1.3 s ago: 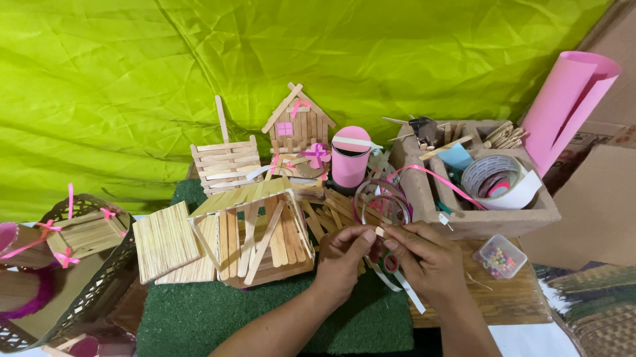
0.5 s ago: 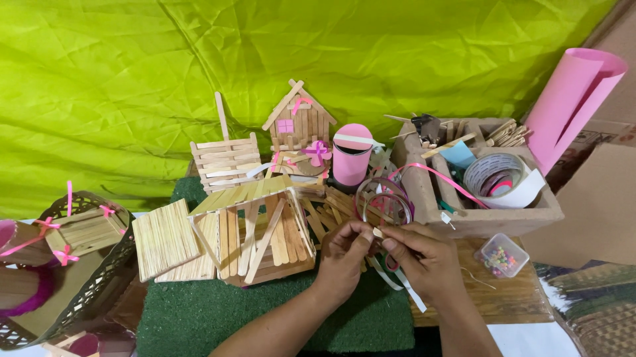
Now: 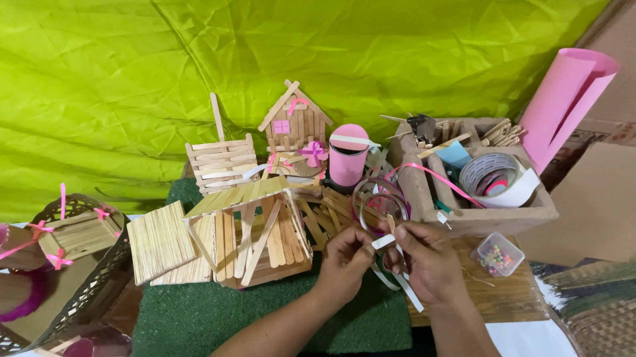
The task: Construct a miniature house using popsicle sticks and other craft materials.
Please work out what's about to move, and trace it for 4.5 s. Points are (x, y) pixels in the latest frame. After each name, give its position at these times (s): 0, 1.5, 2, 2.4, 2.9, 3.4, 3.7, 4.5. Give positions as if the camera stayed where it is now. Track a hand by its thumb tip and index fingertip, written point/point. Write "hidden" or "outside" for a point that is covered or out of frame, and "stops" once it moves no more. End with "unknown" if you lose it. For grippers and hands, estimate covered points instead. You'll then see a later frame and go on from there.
popsicle stick house with slanted roof: (254, 232) (254, 232) (254, 232) (254, 232) (254, 232) (254, 232) (254, 232) (276, 208)
taped popsicle stick: (395, 236) (485, 234) (413, 230) (374, 239) (368, 271) (383, 282) (385, 209) (344, 167)
left hand: (373, 247)/(372, 254) (379, 241)/(373, 241) (395, 262)/(392, 247) (379, 248)/(376, 239) (360, 271)/(359, 270) (316, 314)/(315, 298) (218, 245)/(217, 223) (247, 199)/(250, 175)
right hand: (396, 229)/(382, 226) (513, 229)/(504, 216) (419, 230)/(421, 212) (381, 254)/(386, 226) (390, 288)/(382, 279) (404, 304)/(399, 304) (362, 273)/(376, 233) (332, 213)/(348, 186)

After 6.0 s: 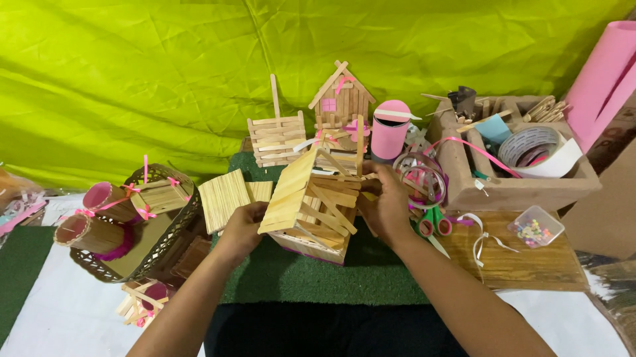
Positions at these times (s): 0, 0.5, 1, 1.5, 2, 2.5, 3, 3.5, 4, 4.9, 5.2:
popsicle stick house with slanted roof: (314, 206) (312, 203) (305, 204) (301, 202) (297, 205) (293, 209) (276, 215) (266, 218) (262, 217) (290, 207) (294, 206)
taped popsicle stick: (360, 147) (359, 144) (403, 169) (369, 240) hidden hidden hidden hidden hidden hidden hidden
left hand: (280, 222)/(281, 207) (286, 230)/(285, 220) (289, 220)/(287, 219) (288, 226)/(291, 221) (287, 230)/(289, 218) (289, 236)/(291, 221) (274, 241)/(278, 223) (282, 257)/(278, 245) (283, 255)/(284, 245) (284, 251)/(285, 243) (279, 254)/(279, 246)
right hand: (349, 191)/(360, 163) (349, 193)/(357, 162) (385, 213)/(396, 189) (382, 262)/(377, 262) (344, 249)/(346, 246) (342, 247)/(348, 243) stops

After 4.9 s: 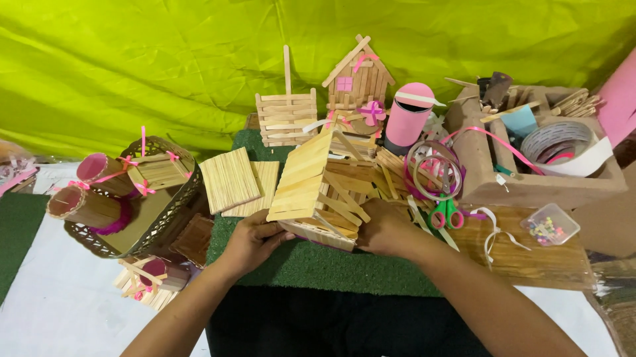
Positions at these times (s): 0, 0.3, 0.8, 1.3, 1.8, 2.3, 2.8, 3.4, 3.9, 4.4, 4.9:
left hand: (295, 233)/(296, 225) (289, 236)/(289, 227) (290, 235)/(286, 232) (292, 234)/(287, 233) (291, 234)/(287, 232) (291, 236)/(288, 232) (292, 235)/(287, 233) (288, 238)/(285, 234) (298, 242)/(296, 235) (300, 243)/(298, 233) (305, 254)/(289, 237)
right hand: (352, 233)/(364, 227) (350, 234)/(363, 227) (351, 236)/(364, 229) (348, 240)/(362, 227) (358, 244)/(371, 237) (354, 242)/(366, 239) (355, 243)/(366, 245) (357, 258)/(373, 256) (353, 269)/(362, 252) (351, 283)/(371, 248) (344, 285)/(333, 234)

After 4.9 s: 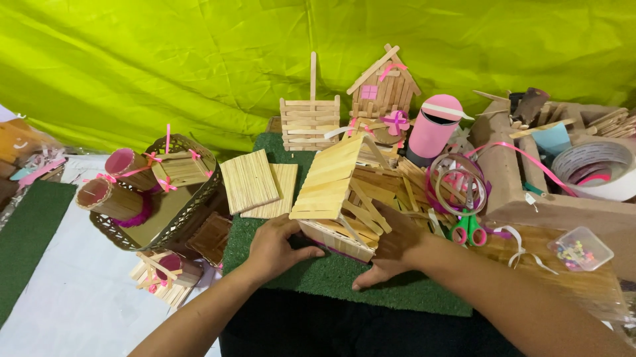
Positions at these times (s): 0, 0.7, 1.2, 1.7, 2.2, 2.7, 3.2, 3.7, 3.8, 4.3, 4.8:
left hand: (320, 254)/(306, 236) (342, 259)/(314, 220) (343, 258)/(313, 231) (343, 258)/(313, 230) (342, 256)/(311, 230) (342, 255)/(309, 234) (342, 255)/(313, 230) stops
right hand: (359, 288)/(349, 237) (361, 297)/(347, 236) (374, 293)/(340, 235) (379, 309)/(421, 262) (393, 309)/(363, 248) (393, 304)/(369, 252) (391, 302)/(368, 253) (390, 299)/(371, 253) (390, 300)/(371, 254) (388, 294)/(374, 257) (393, 256)/(396, 257)

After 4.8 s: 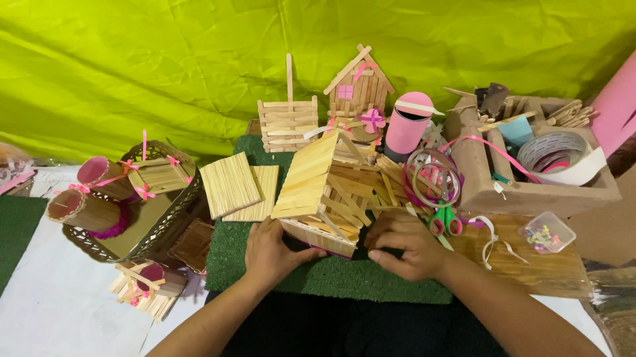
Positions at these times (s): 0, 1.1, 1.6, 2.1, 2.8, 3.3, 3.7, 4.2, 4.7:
popsicle stick house with slanted roof: (324, 194) (323, 206) (333, 178) (335, 173) (333, 178) (335, 170) stops
left hand: (321, 255)/(293, 230) (300, 253)/(289, 229) (291, 205)/(286, 185) (285, 176)/(288, 157) (311, 219)/(287, 194) (303, 205)/(293, 187) (310, 210)/(287, 186) (342, 230)/(346, 215) (342, 214)/(342, 208)
right hand: (367, 254)/(371, 255) (379, 203)/(383, 206) (376, 188)/(382, 201) (360, 199)/(377, 223) (359, 218)/(376, 221) (362, 199)/(379, 221) (353, 206)/(374, 219) (361, 238)/(361, 195) (363, 227)/(365, 203)

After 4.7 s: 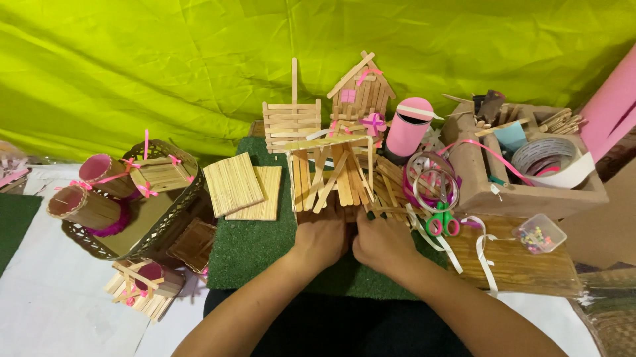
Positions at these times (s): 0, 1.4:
left hand: (342, 224)/(342, 218) (278, 185)/(289, 177)
right hand: (363, 237)/(364, 213) (368, 194)/(378, 206)

